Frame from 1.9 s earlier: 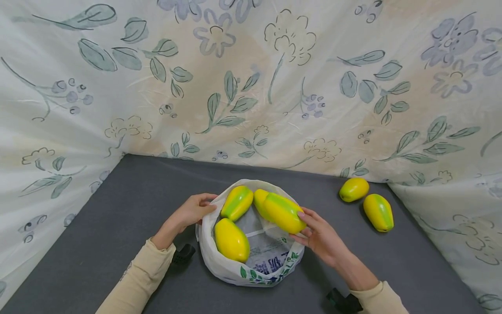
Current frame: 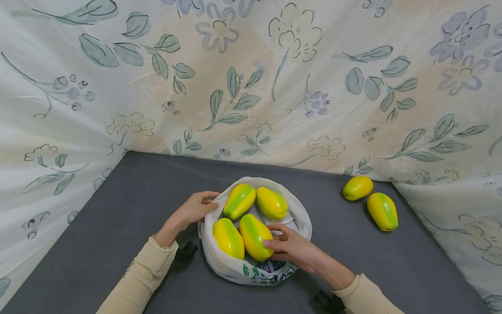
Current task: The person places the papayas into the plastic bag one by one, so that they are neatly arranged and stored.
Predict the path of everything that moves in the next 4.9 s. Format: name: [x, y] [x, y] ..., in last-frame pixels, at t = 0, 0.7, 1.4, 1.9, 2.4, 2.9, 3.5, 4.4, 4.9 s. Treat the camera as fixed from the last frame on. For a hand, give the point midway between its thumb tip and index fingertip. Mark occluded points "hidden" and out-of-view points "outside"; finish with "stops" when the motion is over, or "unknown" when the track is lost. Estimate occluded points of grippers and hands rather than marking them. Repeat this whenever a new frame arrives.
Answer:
right hand: [266, 234] [269, 228] [268, 226] [287, 216] [320, 200] [352, 188] [381, 182] [410, 187] [421, 196]

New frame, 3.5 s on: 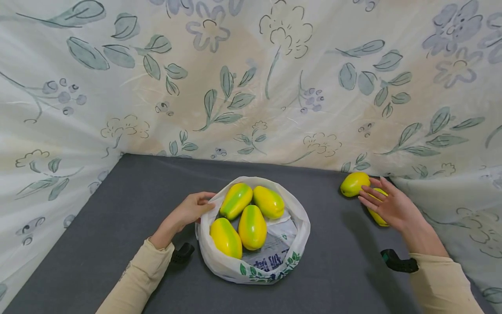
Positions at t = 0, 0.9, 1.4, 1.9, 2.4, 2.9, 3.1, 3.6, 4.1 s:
yellow-green papaya: [378, 208] [378, 208] [378, 208] [378, 208] [381, 206] [384, 203] [382, 204] [374, 203] [362, 204]
right hand: [377, 178] [406, 182] [418, 190] unknown

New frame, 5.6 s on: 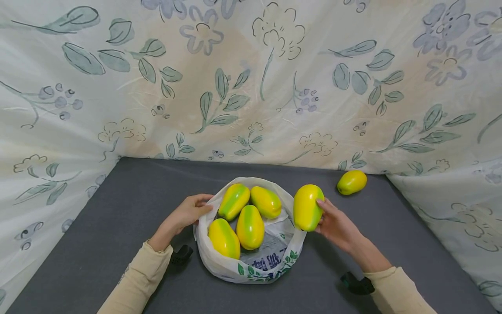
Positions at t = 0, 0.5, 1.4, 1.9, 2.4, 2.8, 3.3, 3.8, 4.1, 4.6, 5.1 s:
yellow-green papaya: [308, 208] [290, 221] [277, 236] [276, 244] [277, 245] [275, 248] [270, 254] [268, 257] [266, 258] [262, 262] [261, 261]
right hand: [317, 198] [298, 208] [283, 224] [282, 229] [285, 229] [284, 233] [280, 238] [278, 242] [277, 247] [274, 249] [288, 233]

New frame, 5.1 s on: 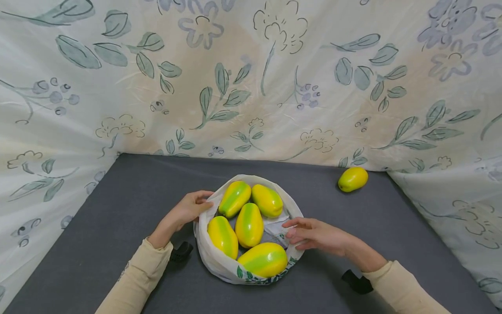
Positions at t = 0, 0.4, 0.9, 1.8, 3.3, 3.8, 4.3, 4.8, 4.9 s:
right hand: [289, 230] [303, 214] [324, 198] [362, 188] [376, 177] [369, 173] stops

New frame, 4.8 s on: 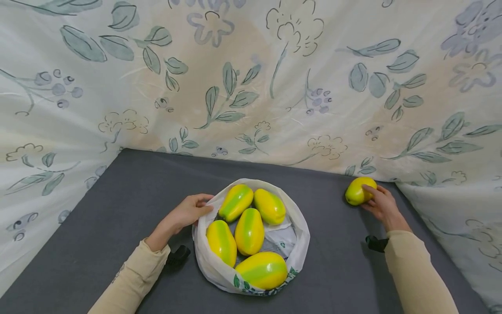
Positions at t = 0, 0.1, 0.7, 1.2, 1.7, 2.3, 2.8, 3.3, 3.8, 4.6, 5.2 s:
yellow-green papaya: [361, 191] [361, 191] [346, 187] [333, 191] [318, 200] [306, 211] [299, 219] [295, 225] [292, 230] [289, 236] [287, 237]
right hand: [375, 184] [375, 184] [358, 179] [346, 183] [330, 190] [318, 199] [311, 208] [306, 213] [302, 218] [300, 221] [301, 225]

